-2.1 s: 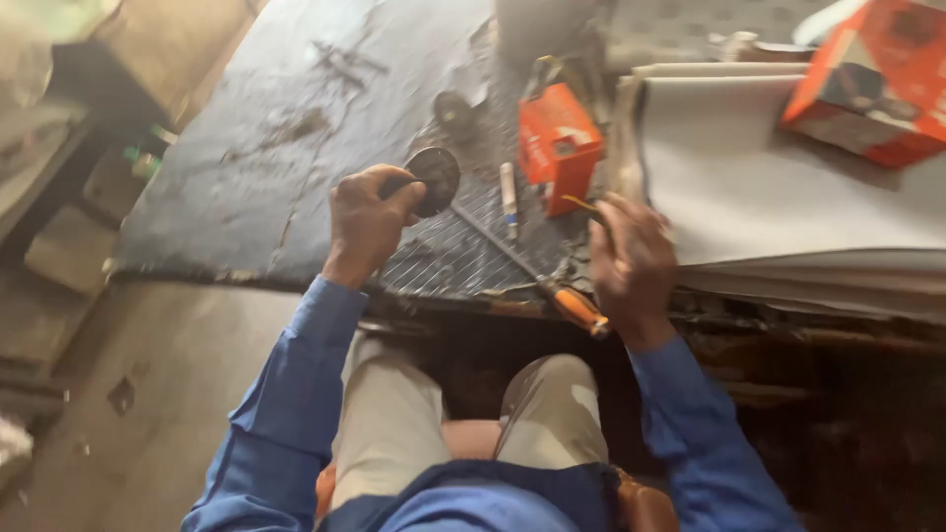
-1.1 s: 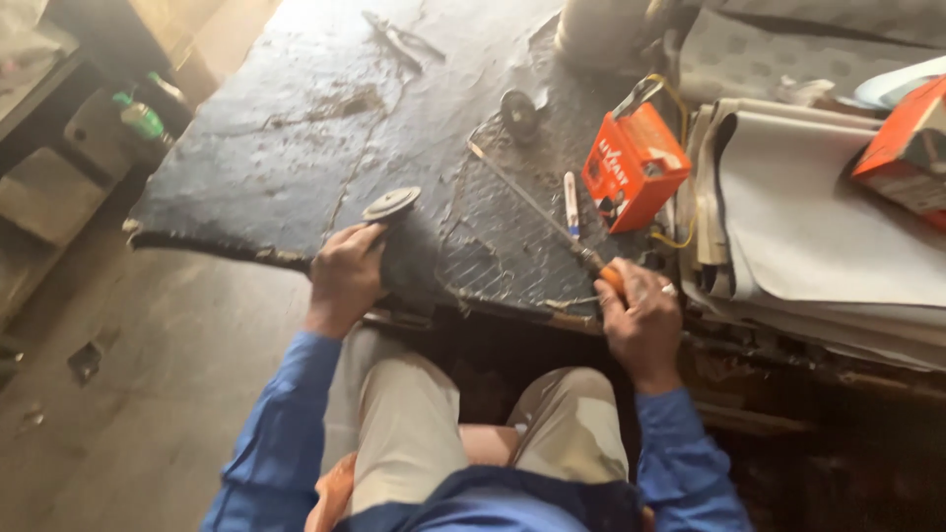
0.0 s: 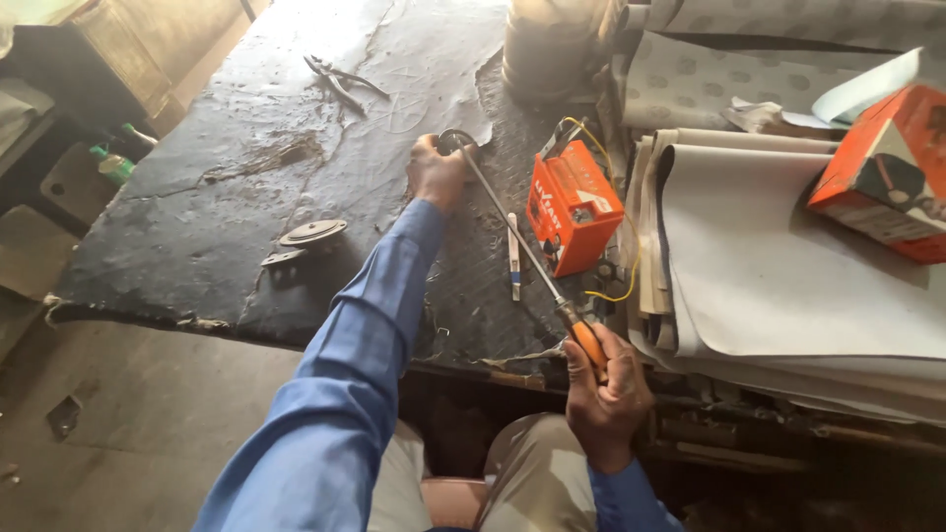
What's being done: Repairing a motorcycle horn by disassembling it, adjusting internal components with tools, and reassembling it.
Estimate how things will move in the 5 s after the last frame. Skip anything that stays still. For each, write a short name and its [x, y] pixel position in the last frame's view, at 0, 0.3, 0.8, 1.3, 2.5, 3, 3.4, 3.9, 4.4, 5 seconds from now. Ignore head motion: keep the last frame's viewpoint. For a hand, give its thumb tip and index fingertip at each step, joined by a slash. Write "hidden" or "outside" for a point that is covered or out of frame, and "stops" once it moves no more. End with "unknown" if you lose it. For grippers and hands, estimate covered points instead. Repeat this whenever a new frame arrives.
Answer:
small round horn without bracket: [457, 148] [442, 183] [356, 287] [351, 294] [367, 315] [382, 316] [389, 312] [392, 315] [391, 313] [390, 304]
long orange-handled screwdriver: [544, 275] [545, 269] [516, 392] [476, 438] [484, 459] [491, 476] [496, 474] [500, 470] [521, 454] [522, 428]
left hand: [480, 149]/[451, 145] [432, 185]/[420, 157] [389, 279]/[378, 252] [390, 287]/[387, 264] [407, 310]/[403, 291] [422, 306]/[415, 294] [425, 306]/[421, 294] [425, 303]/[422, 291] [425, 298]/[422, 284] [419, 295]/[401, 276]
right hand: [569, 346]/[598, 327] [585, 346]/[610, 329] [537, 495]/[524, 466] outside/[515, 488] outside outside outside outside/[539, 508] outside/[571, 514] [613, 527]/[593, 504]

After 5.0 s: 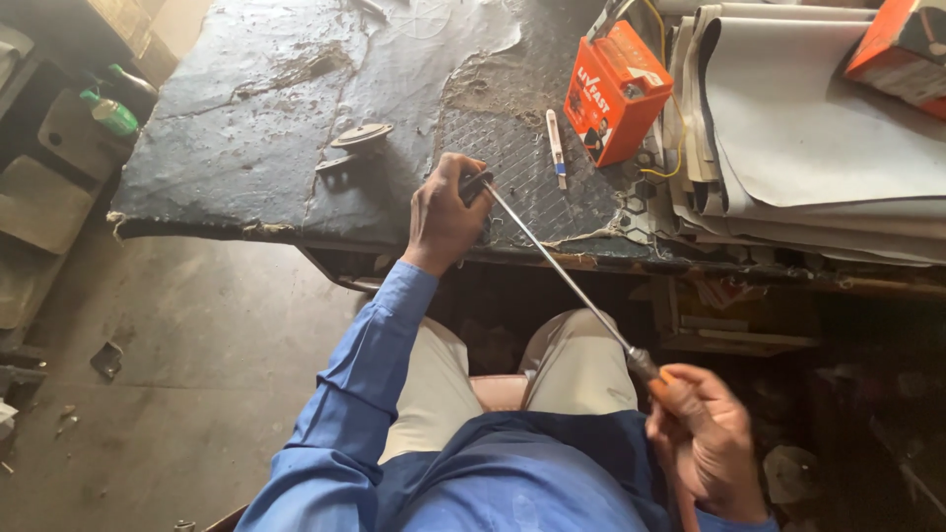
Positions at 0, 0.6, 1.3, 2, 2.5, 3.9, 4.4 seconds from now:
small round horn without bracket: [475, 186] [475, 193] [475, 194] [453, 192] [370, 194] [385, 348] [396, 352]
long orange-handled screwdriver: [593, 307] [591, 304] [583, 303] [576, 291] [531, 252] [201, 104] [201, 104]
left hand: [488, 189]/[471, 170] [487, 194]/[474, 176] [460, 192]/[473, 183] [455, 176]/[462, 179] [334, 169]/[350, 161] [366, 324]/[375, 319] [383, 327]/[388, 324]
right hand: [687, 380]/[662, 369] [713, 375]/[673, 368] [701, 372]/[666, 370] [692, 361]/[656, 355] [651, 301]/[648, 273] [484, 119]/[490, 118] [377, 124]/[380, 122]

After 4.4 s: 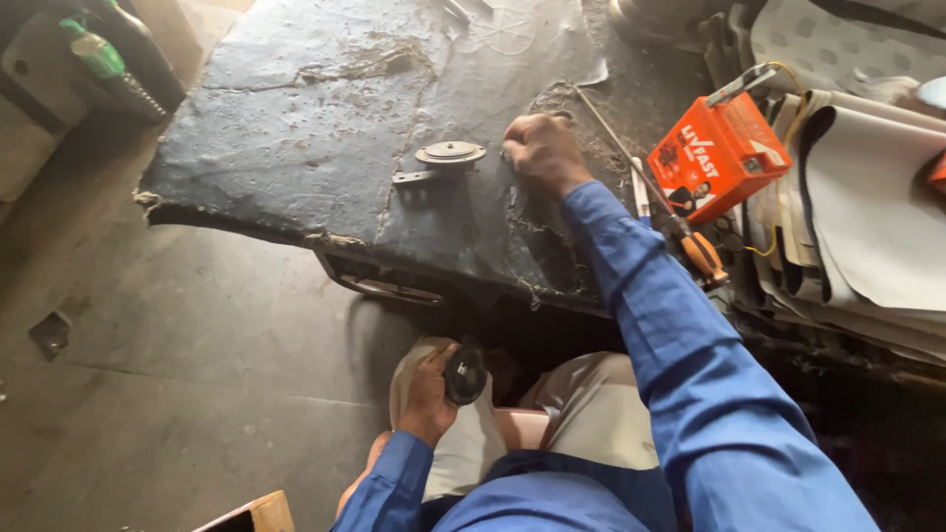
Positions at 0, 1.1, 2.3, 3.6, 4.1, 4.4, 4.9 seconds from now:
small round horn without bracket: [463, 375] [467, 373] [512, 382] [512, 379] [515, 383] stops
left hand: [452, 347]/[457, 344] [452, 349]/[462, 345] [507, 354]/[513, 351] [513, 355]/[519, 353] [513, 356]/[519, 356] stops
right hand: [506, 141]/[506, 139] [512, 154]/[507, 143] [528, 361]/[526, 357] [527, 364]/[527, 362] stops

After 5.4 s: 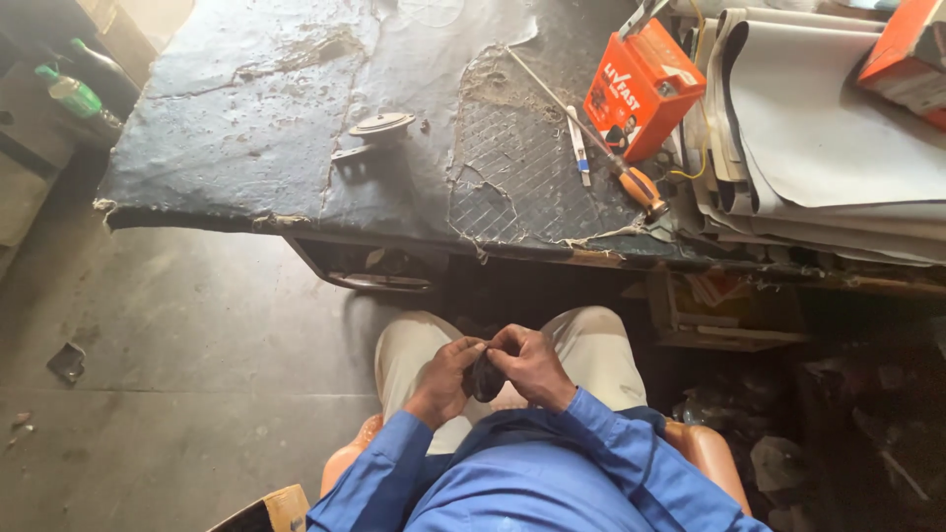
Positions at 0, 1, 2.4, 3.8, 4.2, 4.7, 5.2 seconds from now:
round horn with mounting bracket: [381, 132] [381, 132] [418, 209] [514, 333] [518, 332] [519, 331] [533, 334]
small round horn without bracket: [485, 375] [553, 145] hidden [521, 173] stops
left hand: [479, 346]/[488, 345] [550, 122]/[539, 121] [391, 223]/[386, 217] [512, 363]/[503, 353] [518, 373]/[509, 365] [520, 375]/[519, 368] [529, 377]/[539, 373]
right hand: [491, 352]/[494, 350] [544, 133]/[556, 142] [453, 136]/[455, 135] [545, 323]/[549, 319] [554, 330]/[553, 329] [559, 331]/[555, 328] [568, 340]/[568, 335]

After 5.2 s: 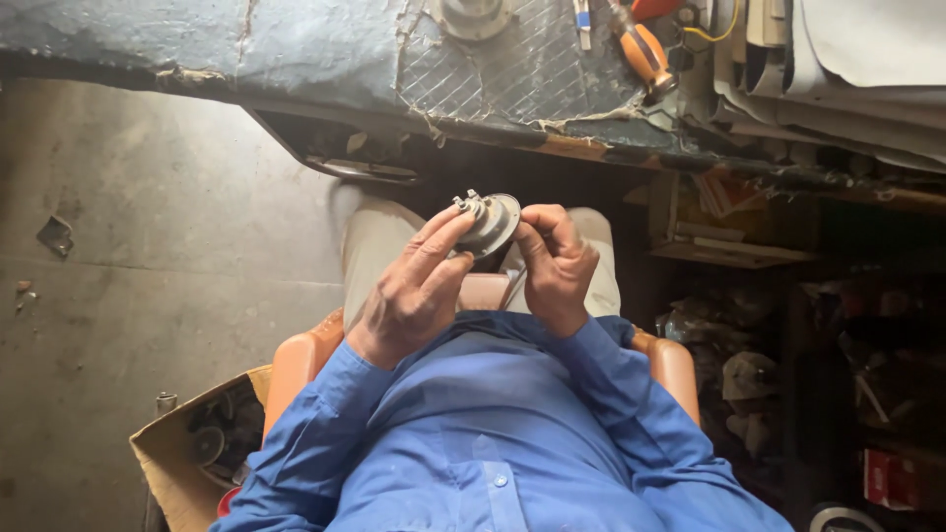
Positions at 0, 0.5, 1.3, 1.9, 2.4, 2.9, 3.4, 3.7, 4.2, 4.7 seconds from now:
round horn with mounting bracket: [489, 225] [476, 231] [478, 232] [475, 247] [447, 278] [405, 232] [381, 212] stops
long orange-handled screwdriver: [616, 10] [616, 10] [616, 10] [616, 10] [616, 10] outside [551, 298] [534, 303] [533, 304] [535, 314]
left hand: [457, 259]/[465, 255] [461, 259]/[451, 249] [462, 263]/[455, 255] [440, 252]/[439, 235] [429, 260]/[441, 249] [403, 227]/[403, 203] [387, 200]/[380, 186] stops
right hand: [515, 225]/[517, 220] [504, 215]/[505, 213] [508, 222]/[507, 219] [500, 220]/[492, 215] [545, 154]/[538, 148] [665, 78]/[671, 55] [619, 366]/[623, 329] [605, 377]/[611, 338] [608, 379]/[610, 342] [597, 380]/[600, 345]

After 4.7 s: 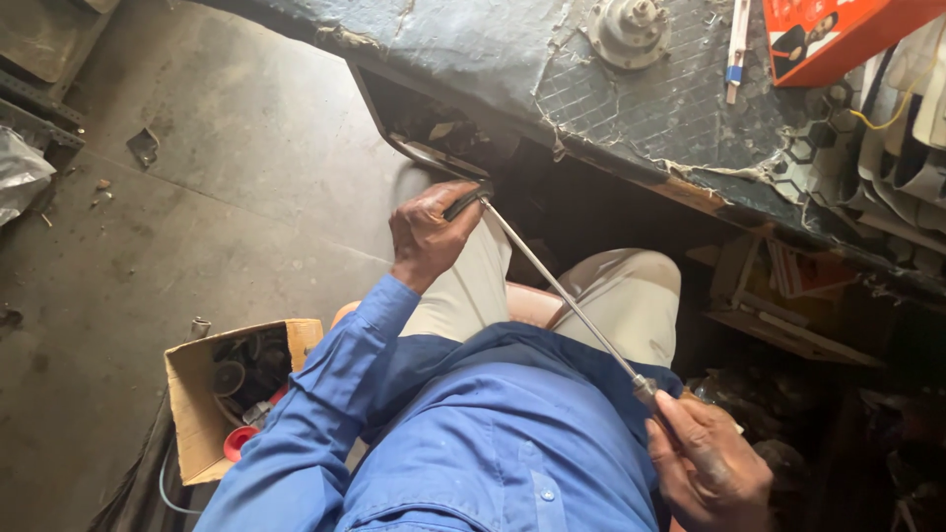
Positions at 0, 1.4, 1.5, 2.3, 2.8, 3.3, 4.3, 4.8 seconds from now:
round horn with mounting bracket: [467, 201] [478, 140] [501, 99] [535, 57] [538, 52] [532, 57] [533, 60] [536, 64]
long orange-handled screwdriver: [603, 343] [636, 299] [658, 287] [690, 251] [657, 259] [672, 252] [650, 257] [666, 256]
left hand: [479, 201]/[474, 185] [495, 139]/[493, 110] [516, 100]/[518, 70] [554, 70]/[555, 43] [553, 69]/[553, 39] [554, 69]/[552, 42] stops
right hand: [652, 424]/[665, 390] [716, 404]/[715, 377] [697, 382]/[720, 359] [681, 334]/[709, 310] [683, 333]/[679, 315] [674, 330]/[696, 310] [657, 348]/[672, 321] [685, 340]/[702, 320]

